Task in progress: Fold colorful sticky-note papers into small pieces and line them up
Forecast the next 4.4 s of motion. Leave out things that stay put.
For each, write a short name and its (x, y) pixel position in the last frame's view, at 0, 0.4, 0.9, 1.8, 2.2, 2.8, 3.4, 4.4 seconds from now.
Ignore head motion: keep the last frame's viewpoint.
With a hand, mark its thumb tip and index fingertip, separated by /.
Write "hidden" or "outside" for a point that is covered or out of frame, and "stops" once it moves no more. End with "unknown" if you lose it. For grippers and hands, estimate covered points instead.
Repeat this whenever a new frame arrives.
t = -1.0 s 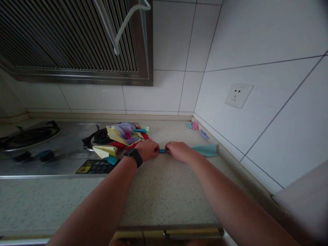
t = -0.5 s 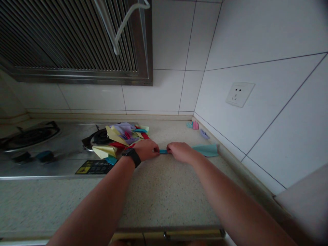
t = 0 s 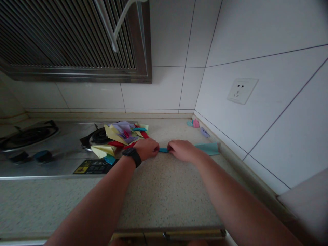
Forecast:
left hand: (157, 151)/(157, 151) (157, 150)/(156, 151) (158, 151)/(157, 151) (160, 150)/(162, 146) (160, 145)/(162, 145) stops
right hand: (171, 151)/(170, 151) (171, 150)/(171, 151) (171, 151)/(171, 151) (168, 151)/(167, 148) (167, 145)/(166, 145) stops

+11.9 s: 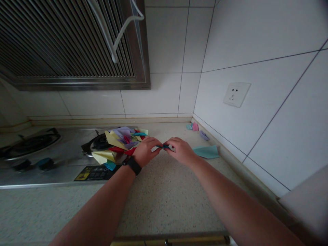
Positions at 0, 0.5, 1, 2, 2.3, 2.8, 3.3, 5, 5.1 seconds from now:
teal-blue folded paper: (165, 146) (163, 144) (162, 144) (162, 141) (161, 142) (162, 142) (162, 142) (200, 136) (201, 135)
left hand: (161, 148)/(163, 147) (158, 147)/(161, 143) (156, 145)/(159, 144) (156, 143)/(158, 140) (154, 140)/(157, 138) (156, 143)/(155, 142) (155, 142)/(155, 142) (158, 149)/(160, 150) (158, 149)/(160, 151)
right hand: (166, 149)/(164, 146) (169, 146)/(167, 145) (170, 145)/(168, 145) (171, 144)/(169, 141) (171, 147)/(170, 144) (173, 143)/(172, 144) (172, 143)/(171, 143) (202, 135)/(205, 141) (202, 135)/(206, 141)

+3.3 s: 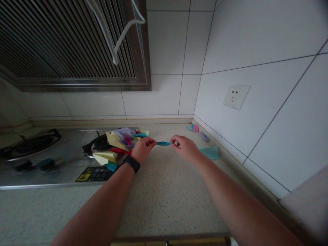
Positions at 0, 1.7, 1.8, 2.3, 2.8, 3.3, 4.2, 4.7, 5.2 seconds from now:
teal-blue folded paper: (163, 143) (201, 138) stops
left hand: (156, 143)/(156, 143) (158, 150)/(160, 151) (159, 150)/(161, 152) (159, 151)/(161, 152) (159, 151)/(161, 152) (159, 152)/(162, 153) (161, 152)/(161, 154) (160, 153)/(162, 154) (162, 157)/(164, 157)
right hand: (173, 145)/(172, 144) (202, 136)/(206, 142) (203, 136)/(206, 143) (206, 141)/(207, 145) (207, 142)/(207, 146) (206, 142)/(207, 146) (208, 142)/(209, 146) (172, 154)/(166, 153) (169, 160)/(167, 162)

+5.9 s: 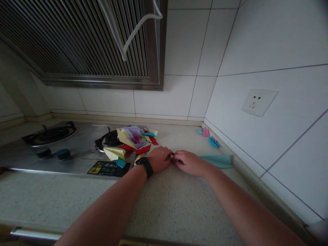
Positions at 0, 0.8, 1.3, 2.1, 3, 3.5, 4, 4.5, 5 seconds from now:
magenta folded paper: (136, 139) (136, 139) (136, 139) hidden (138, 131) (160, 138) (175, 149) (176, 150) (176, 153)
left hand: (170, 159)/(173, 156) (171, 159)/(172, 157) (159, 148)/(163, 144) (138, 140)/(140, 141) (137, 131)/(138, 131) (157, 137)/(159, 136) (171, 145)/(172, 147) (172, 150)/(172, 149) (174, 154)/(175, 154)
right hand: (177, 163)/(174, 164) (178, 163)/(174, 164) (178, 163)/(173, 163) (177, 163)/(173, 163) (178, 162)/(173, 163) (178, 156)/(175, 154) (176, 153)/(177, 154) (176, 155)/(179, 156) (176, 156)/(177, 157)

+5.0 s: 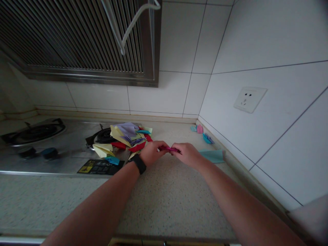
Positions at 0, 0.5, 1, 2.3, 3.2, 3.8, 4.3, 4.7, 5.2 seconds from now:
left hand: (168, 151)/(170, 150) (169, 152)/(169, 153) (169, 152)/(166, 154) (169, 151)/(168, 154) (168, 148)/(168, 150) (171, 154)/(170, 156) (171, 154)/(170, 156) (172, 155)/(168, 160) (173, 158)/(172, 160)
right hand: (171, 153)/(172, 153) (173, 153)/(173, 155) (171, 155)/(174, 157) (176, 148)/(177, 150) (177, 144)/(176, 145) (174, 147)/(174, 149) (173, 147)/(173, 149) (172, 148)/(172, 152) (171, 150)/(171, 151)

